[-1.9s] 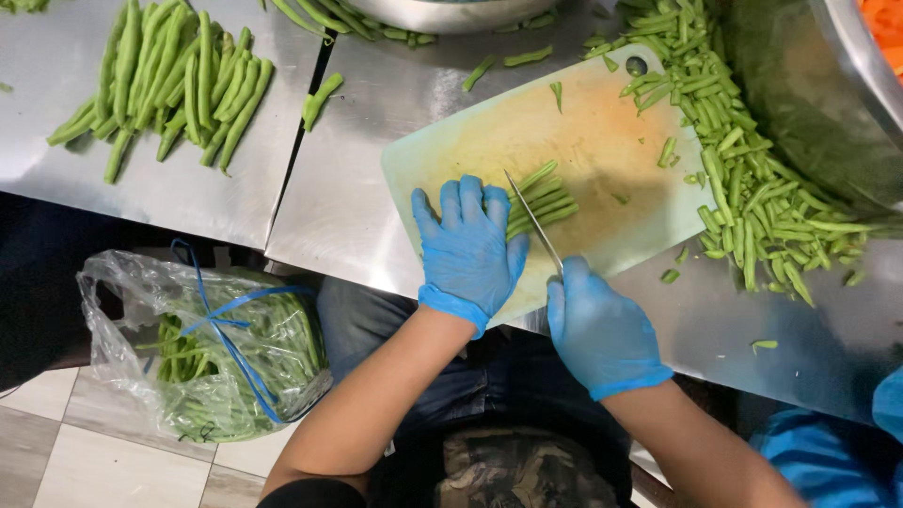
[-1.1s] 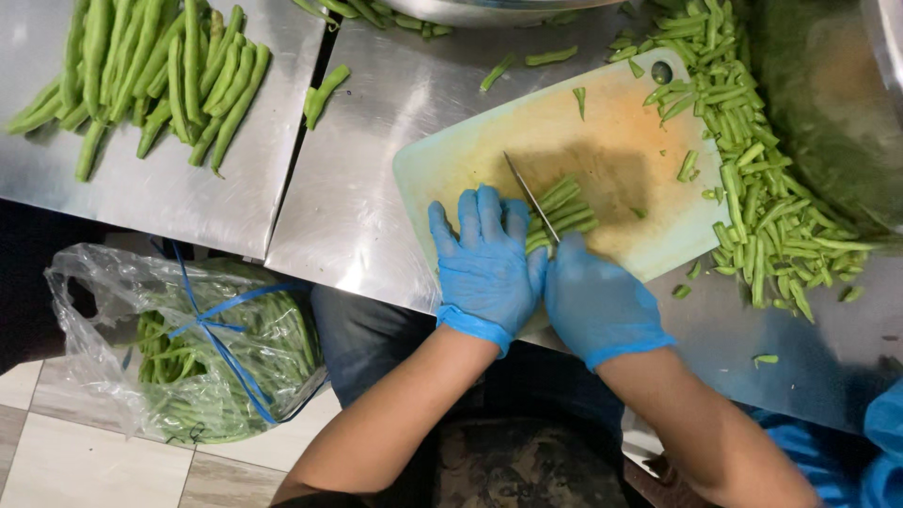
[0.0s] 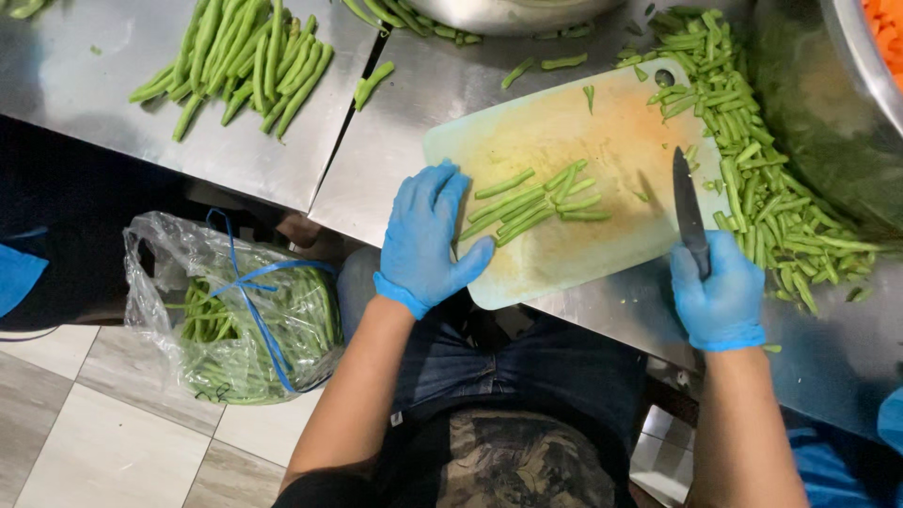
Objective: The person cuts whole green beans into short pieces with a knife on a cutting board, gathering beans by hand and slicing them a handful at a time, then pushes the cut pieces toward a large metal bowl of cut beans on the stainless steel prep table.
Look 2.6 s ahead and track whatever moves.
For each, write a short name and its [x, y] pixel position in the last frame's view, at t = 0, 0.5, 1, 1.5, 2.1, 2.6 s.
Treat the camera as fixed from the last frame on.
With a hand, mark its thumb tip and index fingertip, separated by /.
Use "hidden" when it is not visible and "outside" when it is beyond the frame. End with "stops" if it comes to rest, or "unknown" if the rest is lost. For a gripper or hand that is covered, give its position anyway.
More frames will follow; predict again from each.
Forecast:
steel kitchen knife: [693, 230] [521, 235] [524, 237] [516, 229] [585, 266] hidden
small bunch of green beans: [519, 206] [523, 204] [531, 210] [534, 206] [545, 185] [544, 182]
left hand: [486, 241]/[461, 179] [506, 245]/[467, 178] [512, 248]/[480, 198] [512, 245]/[478, 203] [499, 216]/[485, 190] [465, 155]/[457, 147]
right hand: [678, 251]/[694, 250] [527, 270]/[542, 264] [543, 278]/[552, 273] [531, 262]/[540, 259] [602, 302]/[616, 293] [671, 220]/[697, 172]

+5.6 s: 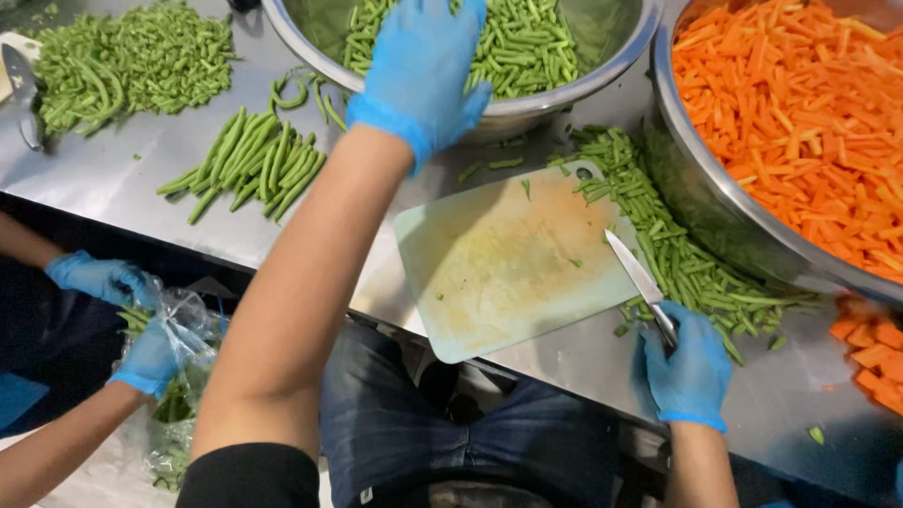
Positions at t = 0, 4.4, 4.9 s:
steel kitchen knife: [650, 294] [637, 325] [590, 316]
left hand: [483, 95]/[473, 48] [411, 55]/[402, 43] [524, 269]/[519, 257]
right hand: [646, 332]/[664, 308] [633, 328]/[646, 318] [661, 333]/[670, 322]

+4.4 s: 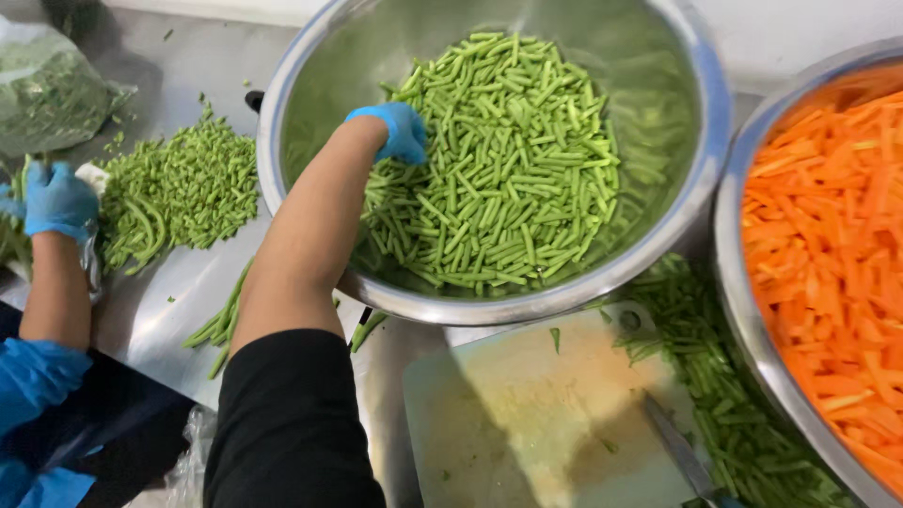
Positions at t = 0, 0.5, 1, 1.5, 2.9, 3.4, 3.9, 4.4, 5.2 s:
steel kitchen knife: [694, 473] [635, 483] [562, 496] [544, 461] [656, 494] [643, 486] [636, 497] [633, 498] [639, 491]
single green bean piece: hidden hidden [530, 444] [543, 432] hidden hidden hidden hidden hidden
handful of long green beans: [226, 325] [226, 325] [226, 325] [226, 325] [226, 325] [273, 295] [272, 295] [252, 291] [225, 279]
left hand: [430, 158]/[422, 142] [539, 456]/[534, 440] [524, 456]/[526, 442] [537, 441]/[527, 430] unknown
right hand: [688, 478]/[706, 463] outside/[735, 493] [574, 491]/[590, 486] [560, 450]/[578, 451] [674, 500]/outside [659, 488]/[678, 500] [652, 491]/[670, 502] [649, 497]/[666, 501] [656, 496]/outside

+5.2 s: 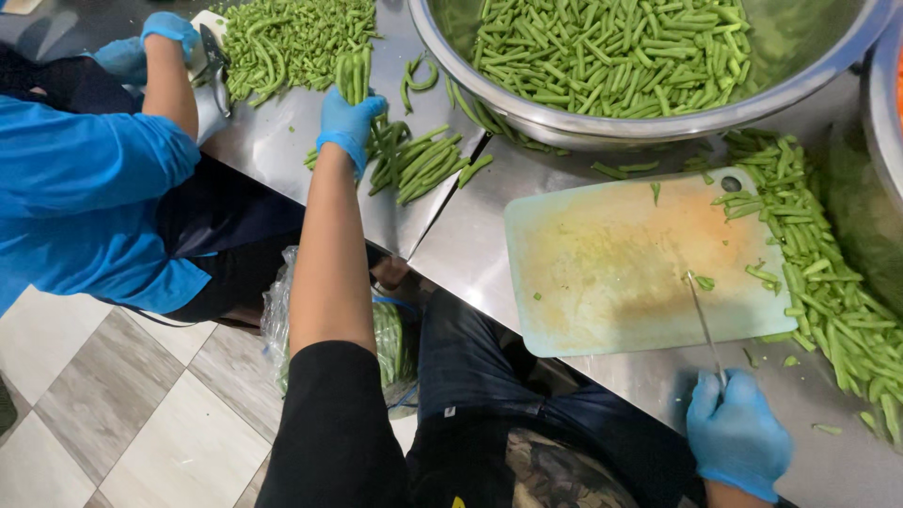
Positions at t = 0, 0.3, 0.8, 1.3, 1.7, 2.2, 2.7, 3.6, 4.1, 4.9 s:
steel kitchen knife: [711, 347] [714, 345] [795, 335] [820, 367] stops
pale green cutting board: [648, 262] [648, 262] [648, 262] [648, 262] [648, 262] [648, 262] [623, 276] [631, 278] stops
handful of long green beans: [356, 99] [456, 173] [621, 281] [583, 319] [519, 276] [496, 289] [514, 285] [626, 267] [611, 269] [605, 271]
left hand: [392, 87]/[381, 77] [486, 184]/[481, 156] [632, 309]/[632, 272] [583, 334]/[603, 315] [531, 301]/[537, 271] [523, 305]/[510, 272] [526, 299]/[536, 270] [642, 326]/[632, 249] [606, 291]/[606, 254] [633, 316]/[624, 220]
right hand: [711, 378]/[725, 396] [709, 372]/[721, 382] [760, 365]/[803, 340] [694, 288]/[684, 271] [618, 343]/[600, 335] [693, 224]/[685, 209] [688, 222]/[674, 212] [721, 299]/[732, 268] [693, 257]/[685, 221] [709, 269]/[679, 226]

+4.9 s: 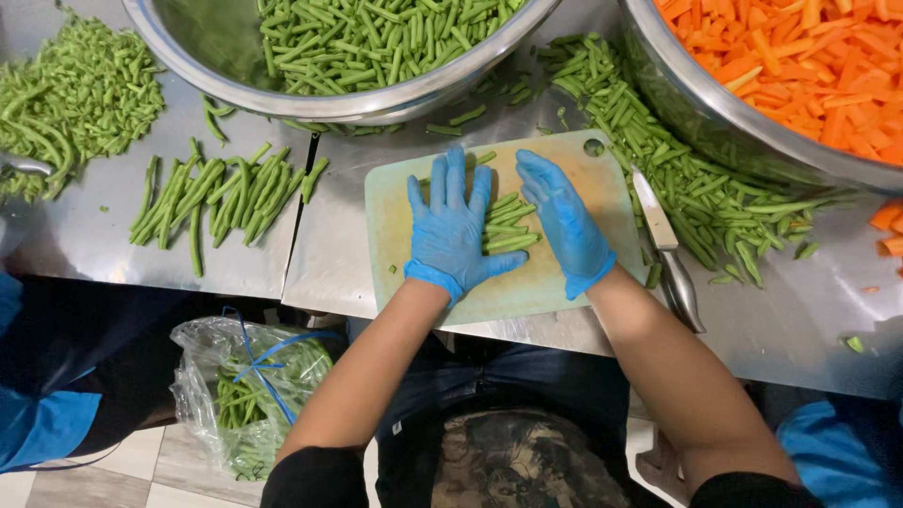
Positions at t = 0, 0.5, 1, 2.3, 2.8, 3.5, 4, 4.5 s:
steel kitchen knife: [667, 250] [667, 250] [667, 250] [667, 250] [667, 250] [661, 245] [574, 245] [511, 254]
handful of long green beans: [490, 222] [497, 228] [495, 229] [495, 222] [487, 224] [474, 231] [490, 227] [497, 228]
left hand: [522, 257]/[477, 170] [518, 258]/[491, 202] [494, 238]/[487, 224] [519, 256]/[485, 190] [522, 251]/[499, 184] [468, 260]/[437, 188] [507, 260]/[472, 197] [512, 263]/[478, 197]
right hand: [563, 188]/[530, 155] [557, 189]/[530, 158] [544, 200]/[531, 179] [553, 193]/[543, 151] [525, 211]/[513, 170] [661, 276]/[687, 255] [612, 280]/[613, 247] [535, 288]/[544, 266]

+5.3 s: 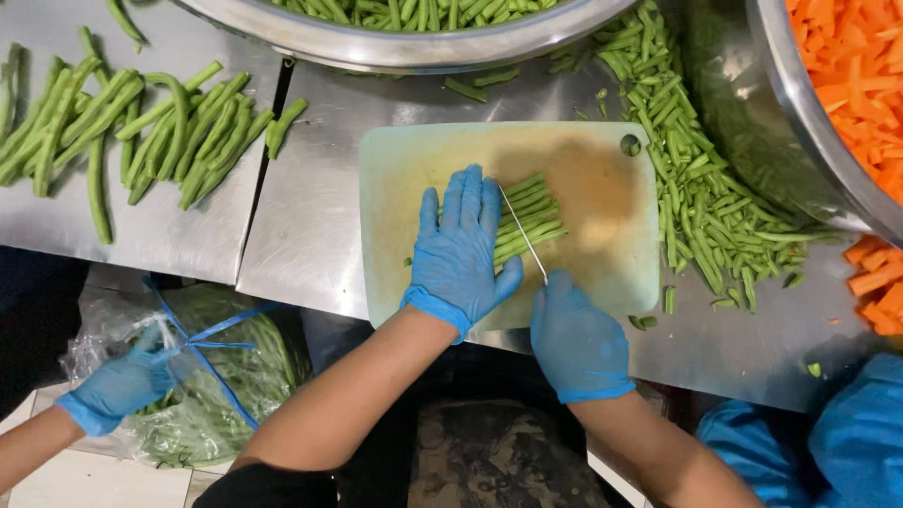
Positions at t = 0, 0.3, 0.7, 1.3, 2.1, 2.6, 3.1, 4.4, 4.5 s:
steel kitchen knife: [535, 257] [532, 255] [536, 259] [541, 264] [482, 253] [481, 250] [478, 251] [488, 267] [484, 263]
handful of long green beans: [505, 226] [506, 226] [508, 225] [489, 223] [485, 212] [492, 215] stops
left hand: [516, 262]/[488, 181] [512, 269]/[484, 189] [514, 259]/[483, 183] [448, 218]/[414, 147] [435, 211]/[427, 179] [465, 239]/[435, 168] [471, 238]/[439, 177] stops
right hand: [541, 293]/[557, 292] [537, 290]/[552, 289] [542, 291]/[555, 291] [545, 290]/[558, 291] [497, 283]/[512, 278] [482, 280]/[501, 278] [478, 283]/[500, 281] [498, 302]/[511, 302] [491, 292]/[503, 290]

